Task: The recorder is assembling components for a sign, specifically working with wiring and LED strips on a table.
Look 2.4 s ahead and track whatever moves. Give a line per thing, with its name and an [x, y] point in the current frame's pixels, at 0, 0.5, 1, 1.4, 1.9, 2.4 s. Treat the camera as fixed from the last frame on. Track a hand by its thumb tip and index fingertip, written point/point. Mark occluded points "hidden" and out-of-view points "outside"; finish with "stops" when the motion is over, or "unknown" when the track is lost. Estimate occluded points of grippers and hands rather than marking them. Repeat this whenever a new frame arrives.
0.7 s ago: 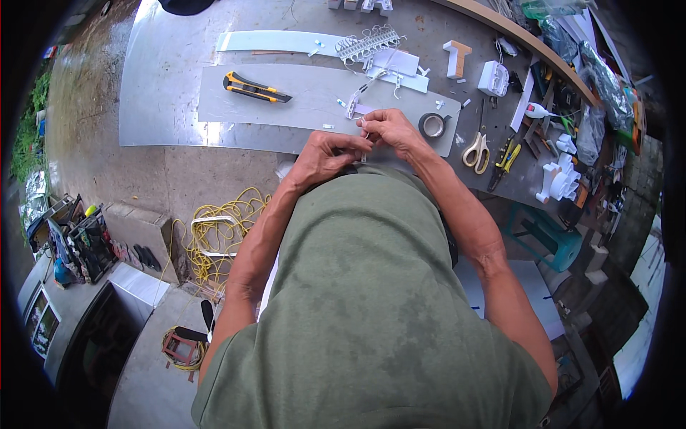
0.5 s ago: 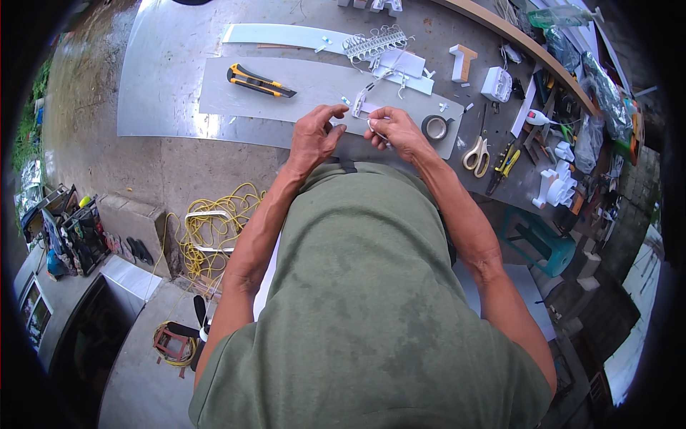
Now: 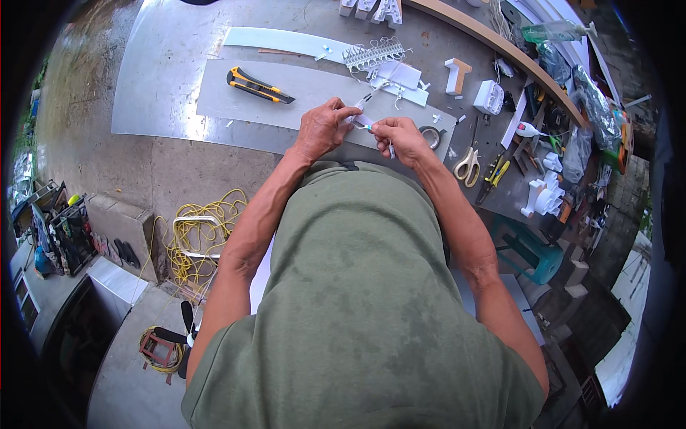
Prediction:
short white wire with small LED modules: [377, 134] [367, 143] [362, 150] [354, 148] stops
left hand: [349, 127]/[359, 114] [350, 135]/[351, 138] [349, 131]/[349, 133] [348, 126]/[350, 132] stops
right hand: [372, 129]/[372, 133] [366, 129]/[361, 136] [355, 134]/[359, 139] [350, 135]/[355, 138] [353, 133]/[355, 140] [367, 141]/[379, 128]

